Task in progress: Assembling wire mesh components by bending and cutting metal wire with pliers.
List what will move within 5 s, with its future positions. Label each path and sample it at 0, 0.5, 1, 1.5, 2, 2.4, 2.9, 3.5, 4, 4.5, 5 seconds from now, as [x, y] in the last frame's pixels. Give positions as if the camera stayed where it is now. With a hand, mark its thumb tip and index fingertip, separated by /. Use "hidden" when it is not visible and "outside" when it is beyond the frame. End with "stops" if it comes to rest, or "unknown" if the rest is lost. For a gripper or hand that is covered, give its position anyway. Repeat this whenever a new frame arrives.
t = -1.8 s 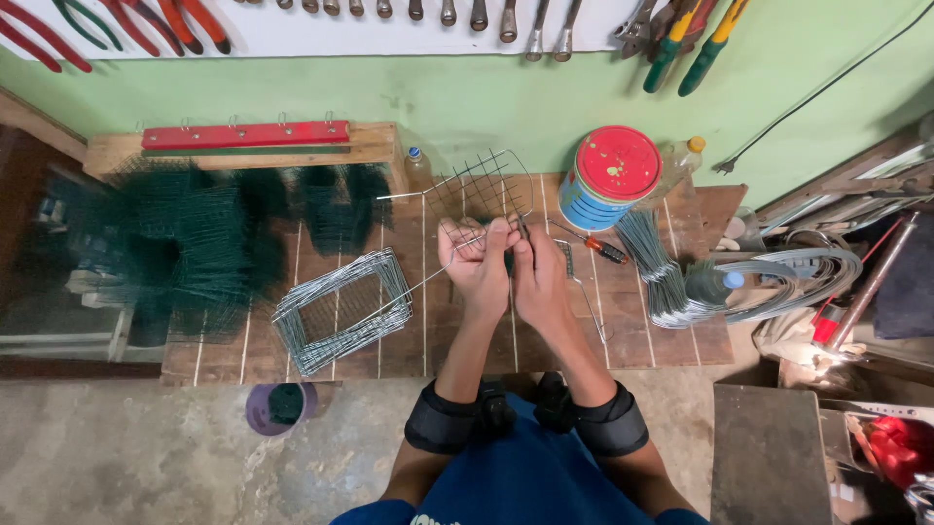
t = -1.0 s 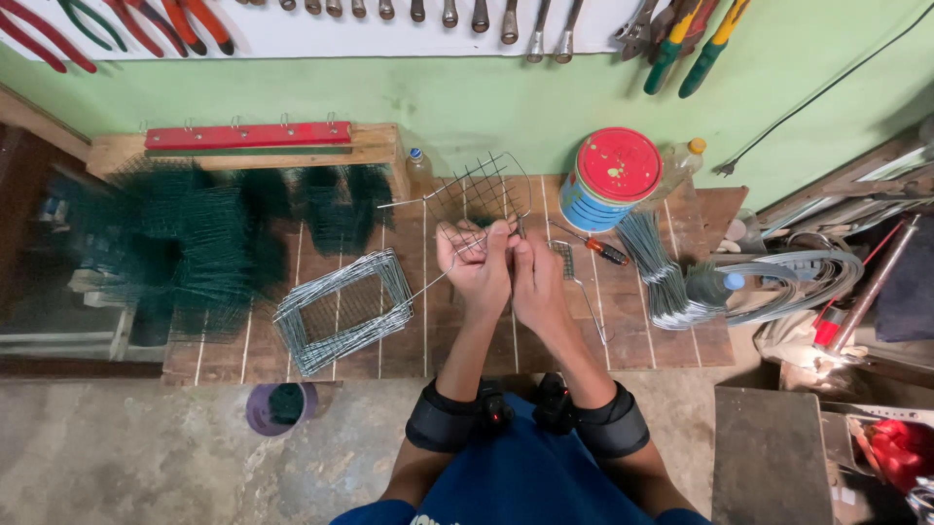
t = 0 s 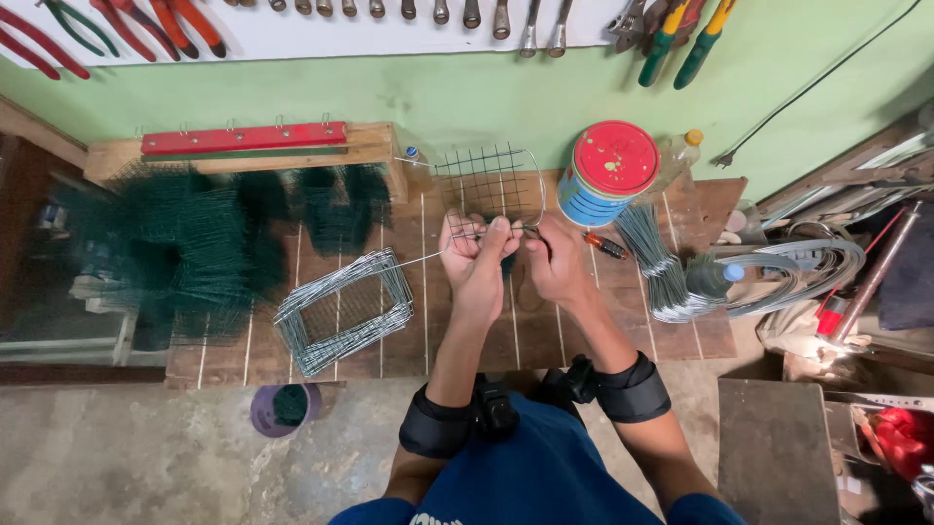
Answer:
bent wire frame with green mesh panel: [487, 190] [493, 188] [496, 189] [503, 179] [539, 177] [535, 183] [537, 196] [537, 213] [542, 219] [543, 212] [541, 200]
red-handled pliers: [537, 238] [536, 239] [539, 234] [559, 222] [595, 220] [590, 224] [593, 229] [592, 234] [602, 233] [602, 233] [574, 241]
left hand: [502, 222]/[478, 226] [506, 222]/[485, 224] [510, 221]/[486, 223] [514, 215]/[491, 203] [526, 259]/[523, 255] [494, 231]/[487, 190] [503, 238]/[497, 201] [504, 263]/[521, 210] [517, 273]/[523, 195] [521, 272]/[514, 188] [522, 261]/[504, 183]
right hand: [527, 235]/[529, 235] [538, 244]/[523, 238] [535, 237]/[536, 242] [538, 213]/[534, 215] [575, 207]/[571, 215] [569, 213]/[564, 218] [572, 222]/[566, 229] [570, 234]/[565, 243] [581, 231]/[578, 247] [581, 227]/[577, 240] [548, 236]/[547, 244]

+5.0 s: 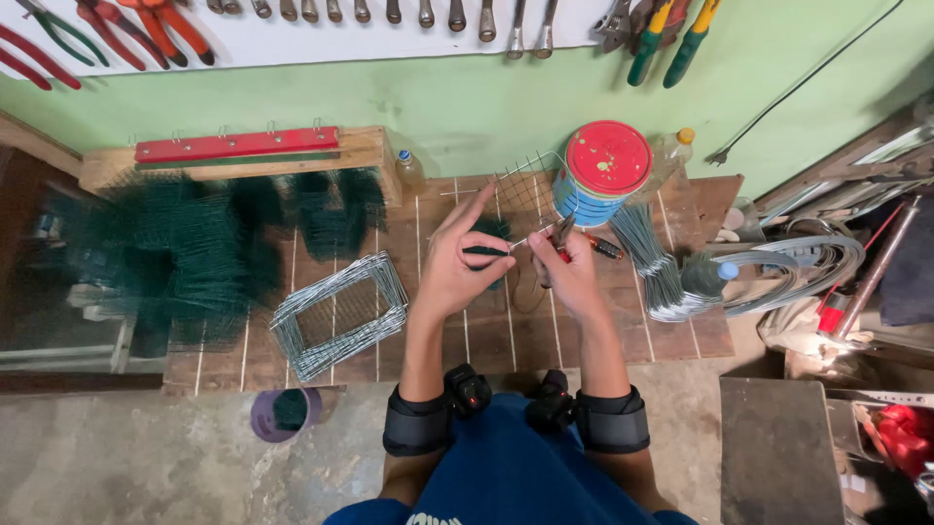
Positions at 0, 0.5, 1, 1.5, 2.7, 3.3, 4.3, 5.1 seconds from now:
red-handled pliers: [562, 242] [575, 229] [584, 233] [596, 230] [590, 230] [561, 250] [562, 252] [555, 242]
right hand: [536, 238]/[535, 246] [556, 219]/[543, 226] [573, 215]/[564, 224] [580, 214]/[575, 231] [573, 220]/[570, 236] [526, 252]/[532, 254] [536, 252]/[534, 240] [536, 248]/[536, 234]

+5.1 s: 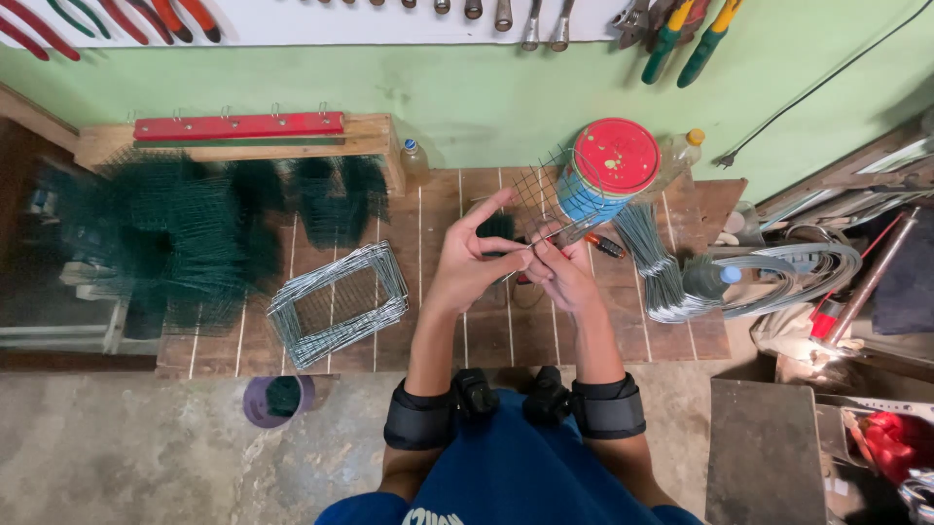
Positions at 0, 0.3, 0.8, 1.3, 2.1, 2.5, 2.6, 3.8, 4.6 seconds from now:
bent wire frame with green mesh panel: [544, 200] [548, 199] [548, 198] [544, 196] [537, 194] [537, 197] [537, 196] [535, 187] [523, 171]
left hand: [524, 256]/[508, 192] [528, 259]/[512, 193] [527, 256]/[517, 191] [530, 250]/[521, 189] [522, 250]/[510, 194] [518, 258]/[508, 196] [517, 258]/[506, 196] [516, 247]/[506, 191] [513, 238]/[493, 178]
right hand: [543, 245]/[543, 231] [547, 244]/[546, 231] [543, 244]/[544, 232] [542, 249]/[546, 233] [538, 250]/[540, 241] [531, 250]/[537, 245] [530, 248]/[539, 241] [532, 238]/[529, 237] [531, 229]/[531, 221]

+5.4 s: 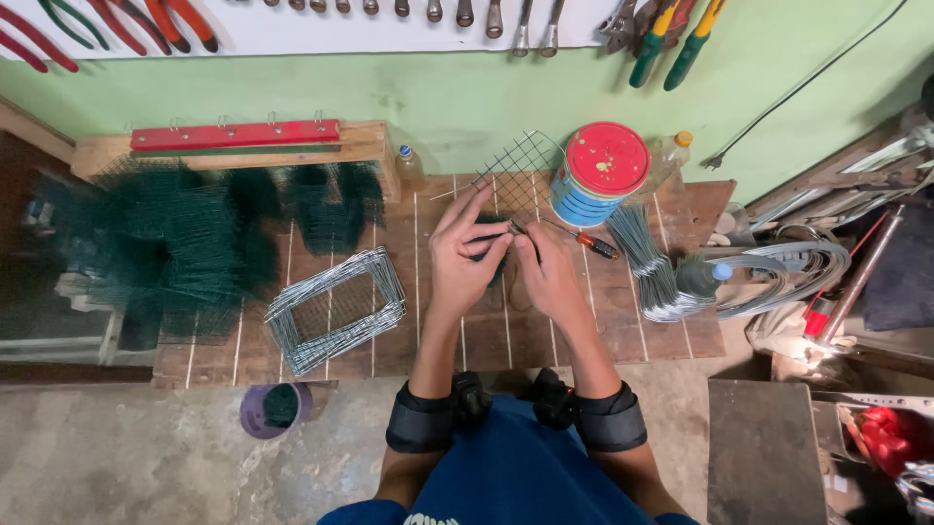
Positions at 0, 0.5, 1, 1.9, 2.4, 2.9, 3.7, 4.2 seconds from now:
bent wire frame with green mesh panel: [520, 179] [523, 181] [532, 194] [529, 182] [529, 201] stops
red-handled pliers: [527, 239] [531, 244] [544, 242] [548, 237] [527, 267] [526, 258] [524, 271] [519, 255]
left hand: [508, 238]/[489, 184] [509, 242]/[492, 187] [517, 258]/[500, 197] [514, 245]/[491, 187] [512, 234]/[506, 209] [515, 233]/[516, 211] [506, 237]/[520, 215] [508, 227]/[513, 210]
right hand: [518, 235]/[522, 231] [523, 239]/[534, 247] [525, 250]/[542, 228] [531, 243]/[541, 234] [534, 240]/[523, 271] [534, 241]/[529, 275] [532, 235]/[520, 268] [526, 243]/[519, 275]

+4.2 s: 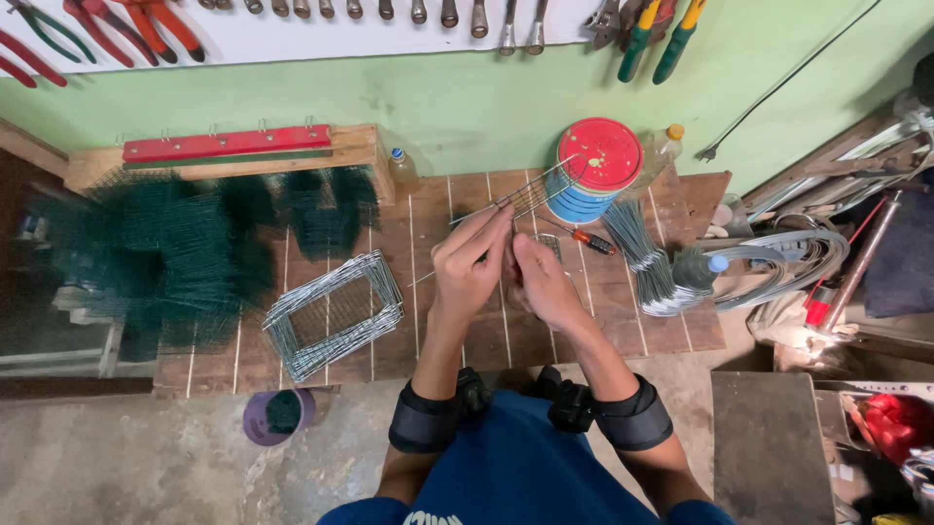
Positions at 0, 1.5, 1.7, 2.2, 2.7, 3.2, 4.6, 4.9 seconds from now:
bent wire frame with green mesh panel: [528, 197] [525, 195] [522, 200] [522, 196] [528, 200] [546, 215] [532, 228] [558, 190]
red-handled pliers: [515, 251] [535, 250] [532, 249] [533, 248] [538, 249] [557, 250] [612, 222] [616, 227]
left hand: [503, 222]/[507, 205] [507, 247]/[491, 198] [505, 245]/[491, 204] [505, 246]/[489, 200] [510, 248]/[495, 202] [521, 262]/[512, 207] [508, 267]/[481, 187] [529, 249]/[450, 178]
right hand: [521, 239]/[516, 270] [523, 251]/[534, 247] [520, 255]/[528, 249] [519, 252]/[533, 247] [522, 254]/[535, 246] [536, 263]/[552, 235] [581, 216]/[578, 208] [586, 211]/[587, 209]

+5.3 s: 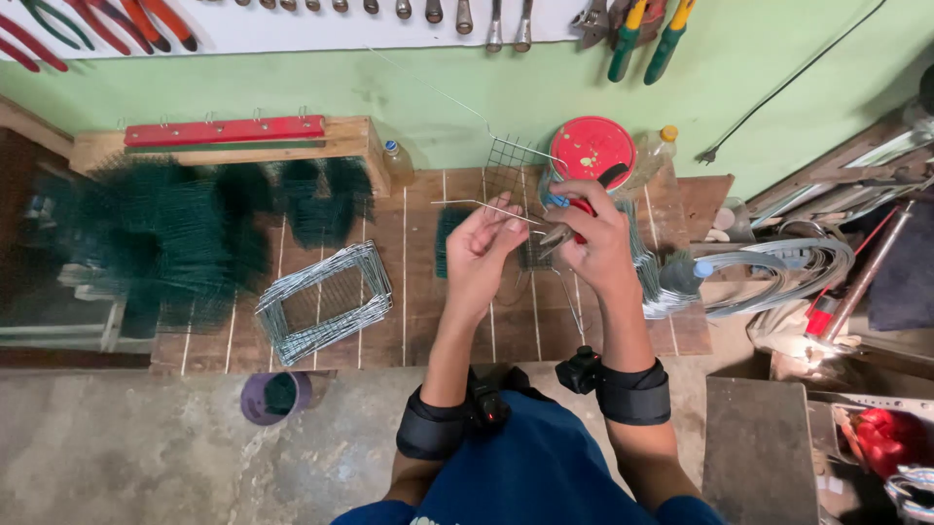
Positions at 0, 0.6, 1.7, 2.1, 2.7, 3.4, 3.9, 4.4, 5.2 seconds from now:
bent wire frame with green mesh panel: [514, 181] [541, 187] [554, 180] [551, 185] [553, 182] [556, 188] [530, 188] [484, 175] [476, 173]
red-handled pliers: [574, 222] [608, 234] [614, 226] [614, 223] [625, 221] [627, 229] [593, 221] [530, 223] [515, 221]
left hand: [516, 226]/[513, 207] [547, 229]/[530, 214] [569, 218]/[545, 204] [571, 221]/[542, 207] [574, 219]/[545, 206] [580, 221]/[550, 208] [551, 222]/[530, 184] [509, 204]/[487, 175] [502, 198]/[489, 172]
right hand: [555, 228]/[551, 212] [574, 233]/[578, 220] [607, 239]/[596, 213] [607, 236]/[596, 210] [587, 226]/[602, 201] [597, 222]/[605, 225] [568, 213]/[570, 210] [534, 217]/[527, 234] [524, 207]/[515, 234]

